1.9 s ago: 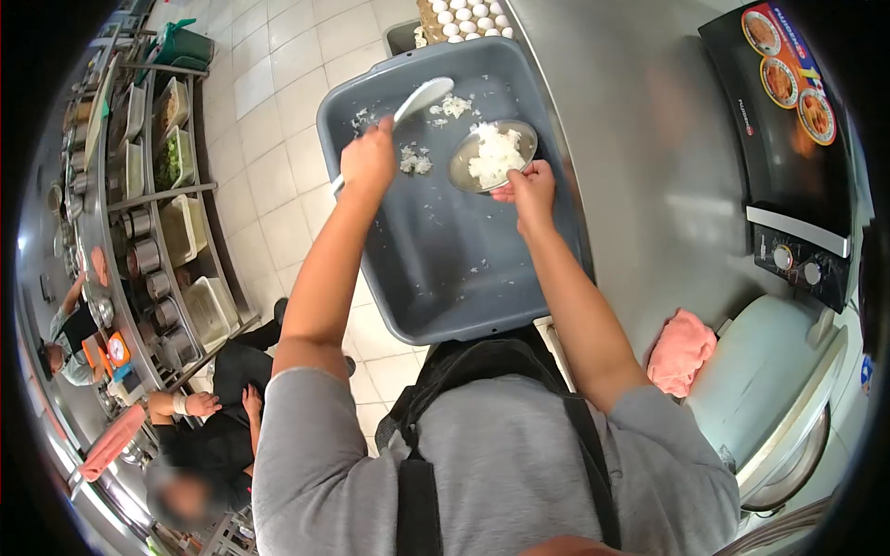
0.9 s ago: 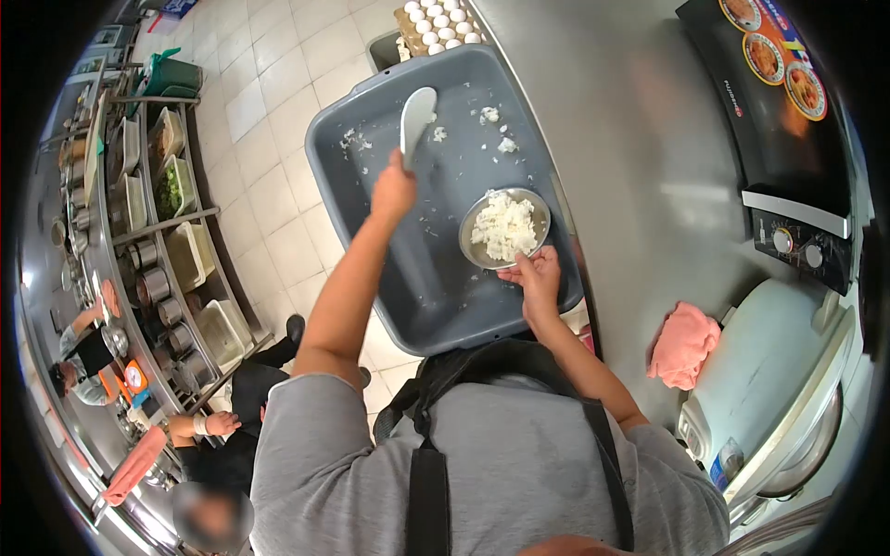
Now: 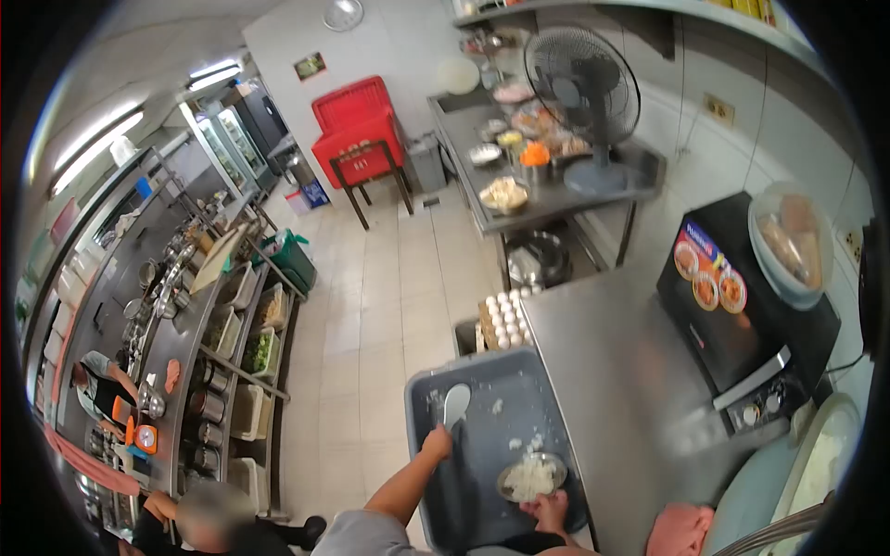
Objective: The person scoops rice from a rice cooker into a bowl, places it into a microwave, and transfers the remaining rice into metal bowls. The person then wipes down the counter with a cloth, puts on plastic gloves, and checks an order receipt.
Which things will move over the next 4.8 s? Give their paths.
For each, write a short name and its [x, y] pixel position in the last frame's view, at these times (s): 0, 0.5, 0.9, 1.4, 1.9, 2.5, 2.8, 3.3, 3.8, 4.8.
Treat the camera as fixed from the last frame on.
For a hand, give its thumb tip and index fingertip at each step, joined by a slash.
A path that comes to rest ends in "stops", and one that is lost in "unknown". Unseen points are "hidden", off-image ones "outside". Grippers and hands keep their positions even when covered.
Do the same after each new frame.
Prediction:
white plastic rice paddle: [453, 410] [504, 392] [500, 460] [508, 462] [479, 462] [521, 477] [516, 459] [690, 442] hidden hidden
metal bowl partly filled with rice: [531, 478] [535, 480] [537, 480] [535, 479] [500, 458] [489, 439] stops
left hand: [453, 433]/[450, 427] [484, 414]/[483, 404] [477, 462]/[480, 452] [482, 468]/[484, 458] [459, 472]/[462, 462] [494, 487]/[499, 471] [495, 471]/[498, 455] [653, 478]/[659, 455] unknown
right hand: [538, 491]/[545, 486] [543, 491]/[547, 494] [545, 490]/[550, 493] [541, 490]/[548, 493] [516, 485]/[523, 478] outside/[596, 540] outside unknown

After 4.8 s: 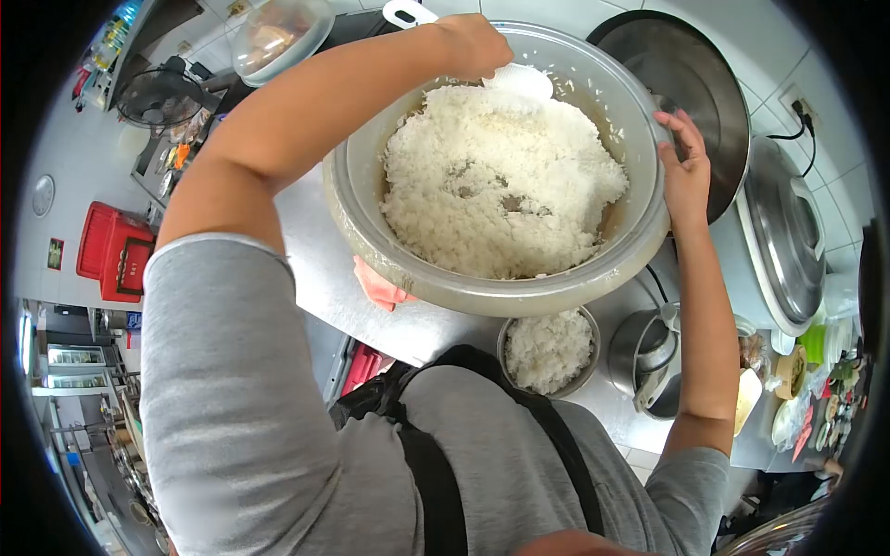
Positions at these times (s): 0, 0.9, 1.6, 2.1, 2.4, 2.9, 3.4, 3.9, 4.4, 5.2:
white plastic rice paddle: [512, 81] [460, 78] [444, 76] [396, 149] [433, 130] [512, 139] [209, 326] [284, 386] [280, 328] [269, 338]
metal bowl full of rice: [548, 350] [548, 350] [548, 350] [548, 350] [548, 350] [548, 350] [548, 350] [548, 350] [548, 350] [381, 368]
left hand: [483, 70]/[476, 58] [419, 81]/[420, 73] [409, 78]/[404, 65] [387, 141]/[372, 138] [408, 145]/[388, 138] [440, 156]/[419, 138] [242, 341]/[236, 335] [296, 405]/[297, 402] [284, 340]/[285, 334] [276, 346]/[281, 344]
right hand: [666, 141]/[661, 113] [663, 142]/[657, 120] [661, 139]/[655, 119] [663, 140]/[661, 121] [661, 138]/[662, 122] [660, 140]/[660, 120] [662, 134]/[661, 119] [655, 252]/[650, 235] [561, 391]/[557, 381] [413, 399]/[421, 384]

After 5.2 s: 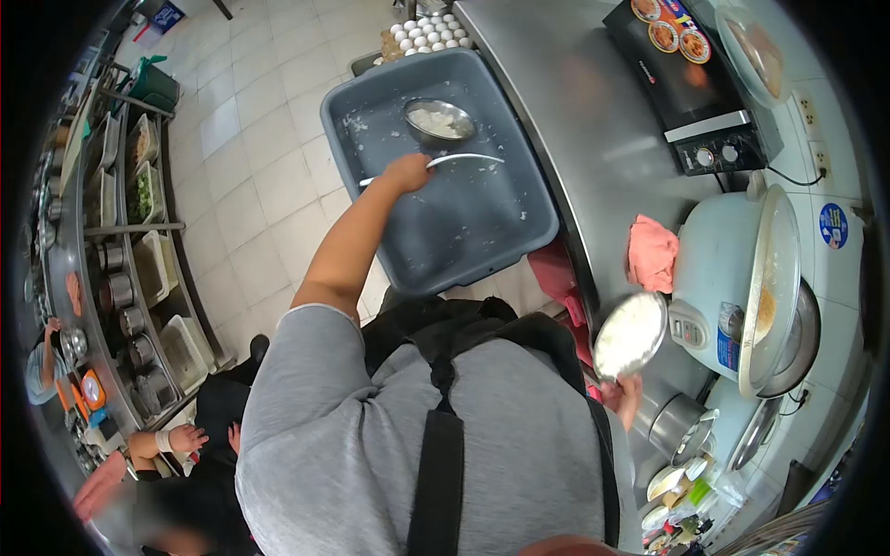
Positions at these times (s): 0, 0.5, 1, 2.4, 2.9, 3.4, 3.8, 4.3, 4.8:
white plastic rice paddle: [448, 158] [312, 176] [426, 221] [406, 234] stops
metal bowl full of rice: [629, 335] [439, 219] [423, 202] stops
pink cloth: [651, 253] [651, 253] [651, 253] [624, 349] [605, 336] [605, 241] [567, 137] [554, 35] [649, 237]
left hand: [428, 169]/[428, 169] [321, 206]/[324, 197] [386, 235]/[415, 213] [659, 335]/[662, 350] [656, 366]/[655, 346] [625, 290]/[635, 275] [595, 165]/[611, 141] [603, 53]/[596, 30] [645, 281]/[668, 271]
right hand: [621, 372]/[626, 362] [474, 222]/[478, 211] [537, 278]/[535, 279] [630, 382]/[638, 366] [663, 389]/[664, 381] [665, 351]/[663, 346] [646, 333]/[652, 319] [624, 388]/[639, 368] [616, 379]/[644, 363]

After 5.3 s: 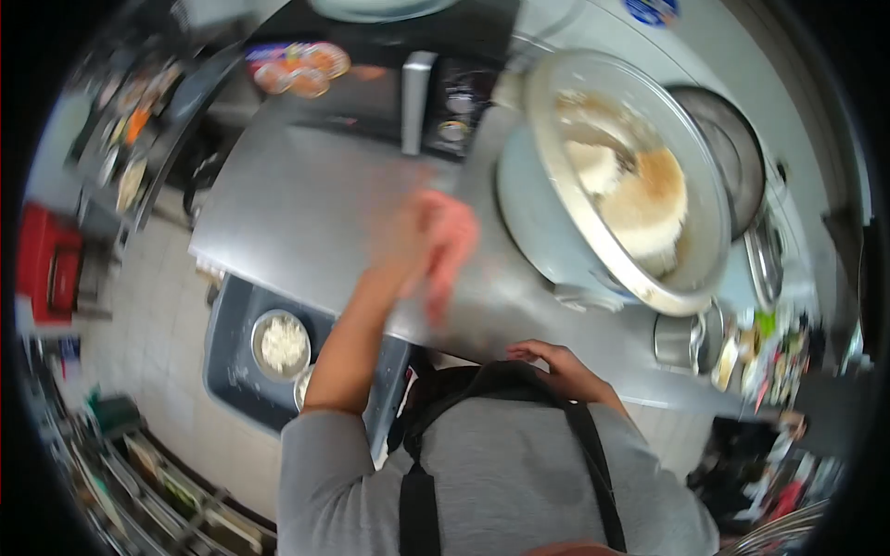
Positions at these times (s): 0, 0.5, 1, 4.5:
pink cloth: [445, 243] [483, 259] [629, 311] [631, 317]
left hand: [448, 225]/[436, 187] [513, 279]/[510, 245] [635, 328]/[641, 307] unknown
right hand: [527, 369]/[514, 348] [605, 395]/[599, 379] [721, 365]/[713, 362] unknown

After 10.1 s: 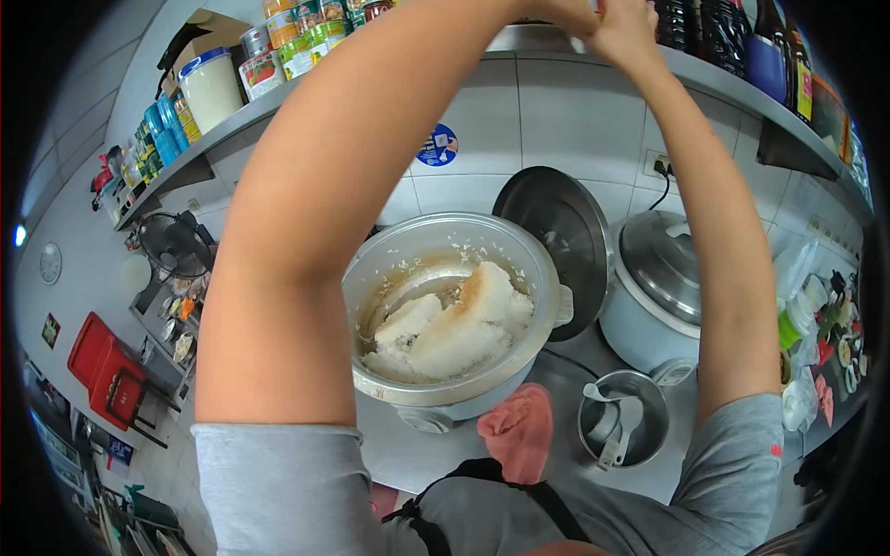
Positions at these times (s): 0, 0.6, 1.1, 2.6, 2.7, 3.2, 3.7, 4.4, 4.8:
clear plastic glove: hidden hidden hidden hidden [559, 22] hidden hidden [269, 293] [275, 374]

